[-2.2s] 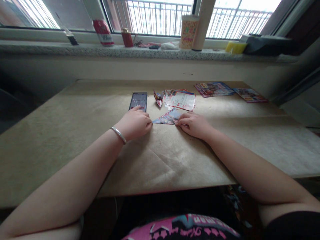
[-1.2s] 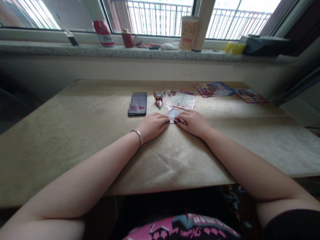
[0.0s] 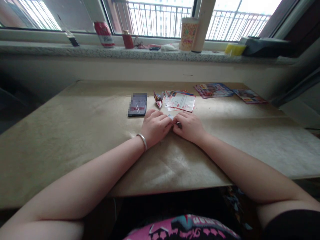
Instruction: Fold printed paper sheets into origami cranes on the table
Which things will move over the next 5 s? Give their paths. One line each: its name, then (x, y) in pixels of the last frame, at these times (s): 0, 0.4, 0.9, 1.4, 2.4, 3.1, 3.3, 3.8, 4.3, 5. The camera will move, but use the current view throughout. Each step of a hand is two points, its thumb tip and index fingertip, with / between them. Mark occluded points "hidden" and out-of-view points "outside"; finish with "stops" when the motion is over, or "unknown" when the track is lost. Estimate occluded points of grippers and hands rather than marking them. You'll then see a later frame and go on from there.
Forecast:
red-bordered printed origami paper: (171, 117) (174, 116) (175, 115) (174, 116) (174, 118) (181, 116) (178, 120) (176, 120) stops
left hand: (172, 123)/(169, 125) (167, 120)/(164, 122) (165, 120)/(163, 122) (166, 122)/(164, 124) (165, 123)/(162, 125) (159, 121)/(157, 122) (162, 123)/(163, 122) (168, 132)/(175, 127) (167, 128)/(167, 129) (156, 124)/(151, 128)
right hand: (176, 125)/(175, 125) (185, 121)/(183, 121) (192, 119)/(192, 119) (181, 122)/(181, 122) (186, 124)/(186, 125) (197, 122)/(195, 123) (192, 125)/(190, 126) (183, 125)/(178, 120) (182, 125)/(179, 117) (185, 124)/(184, 118)

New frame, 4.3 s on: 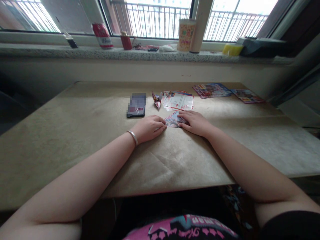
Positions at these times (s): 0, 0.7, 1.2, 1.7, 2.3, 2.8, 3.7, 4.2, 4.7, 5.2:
red-bordered printed origami paper: (173, 120) (173, 121) (172, 121) (172, 119) (171, 119) (172, 120) (169, 128) (170, 127) (171, 127) (171, 124)
left hand: (165, 128)/(166, 130) (154, 124)/(149, 128) (161, 127)/(162, 118) (161, 126)/(162, 121) (160, 125)/(165, 112) (159, 123)/(161, 120) (165, 131)/(169, 128) (161, 129)/(161, 129) (159, 128)/(152, 127) (157, 124)/(154, 125)
right hand: (180, 125)/(177, 117) (183, 124)/(182, 118) (179, 127)/(180, 117) (183, 123)/(179, 111) (184, 121)/(176, 112) (183, 120)/(179, 121) (177, 132)/(172, 128) (184, 127)/(184, 129) (188, 126)/(187, 126) (190, 120)/(191, 121)

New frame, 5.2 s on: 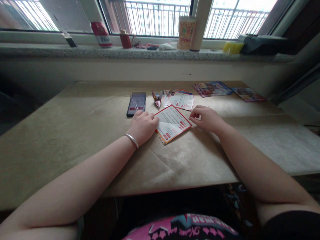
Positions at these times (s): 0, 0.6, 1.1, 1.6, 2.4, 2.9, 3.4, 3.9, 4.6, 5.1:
red-bordered printed origami paper: (171, 123) (169, 121) (169, 116) stops
left hand: (157, 123)/(155, 124) (168, 135)/(170, 128) (168, 143)/(173, 129) (167, 139)/(172, 130) (163, 121)/(160, 123) (164, 126)/(163, 126) (163, 129)/(164, 129) (162, 126)/(164, 125) (162, 126)/(163, 125) (165, 129)/(169, 123)
right hand: (190, 119)/(192, 120) (183, 130)/(180, 129) (180, 128)/(179, 129) (180, 128)/(179, 129) (180, 126)/(177, 126) (177, 127)/(173, 127) stops

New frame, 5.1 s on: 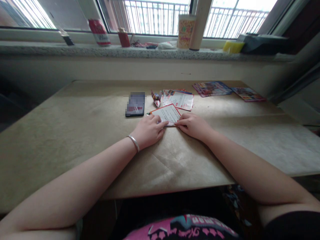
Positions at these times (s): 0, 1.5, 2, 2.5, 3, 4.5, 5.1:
left hand: (164, 129)/(168, 123) (169, 135)/(171, 123) (170, 134)/(175, 124) (170, 134)/(174, 125) (170, 134)/(174, 125) (171, 136)/(176, 126) (165, 133)/(169, 128)
right hand: (177, 126)/(174, 126) (181, 125)/(177, 127) (183, 125)/(177, 127) (186, 126)/(180, 128) (192, 127)/(187, 129) (182, 127)/(178, 128) (181, 127)/(178, 129)

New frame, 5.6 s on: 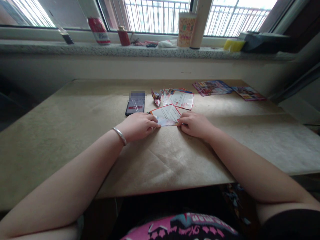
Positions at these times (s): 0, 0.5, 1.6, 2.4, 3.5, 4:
left hand: (152, 127)/(160, 128) (148, 126)/(153, 129) (164, 122)/(160, 125) (167, 123)/(162, 124) (163, 120)/(159, 121) (167, 121)/(163, 122)
right hand: (183, 126)/(178, 128) (183, 126)/(179, 128) (174, 124)/(173, 125) (178, 124)/(177, 125) (189, 120)/(187, 120) (177, 122)/(177, 124)

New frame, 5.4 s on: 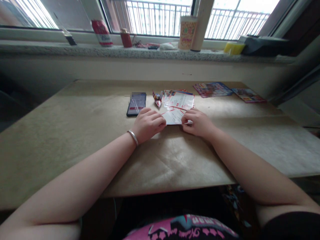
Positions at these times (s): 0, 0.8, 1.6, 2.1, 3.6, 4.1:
red-bordered printed origami paper: (173, 117) (172, 118) (175, 124) (172, 125) (177, 121) (177, 122)
left hand: (166, 123)/(163, 125) (166, 128)/(172, 126) (161, 128)/(165, 129) (168, 135)/(169, 123) (164, 128)/(167, 129) (165, 129)/(170, 128)
right hand: (185, 125)/(184, 126) (181, 124)/(178, 125) (188, 122)/(179, 120) (181, 129)/(178, 130) (179, 127)/(183, 130) (181, 124)/(183, 126)

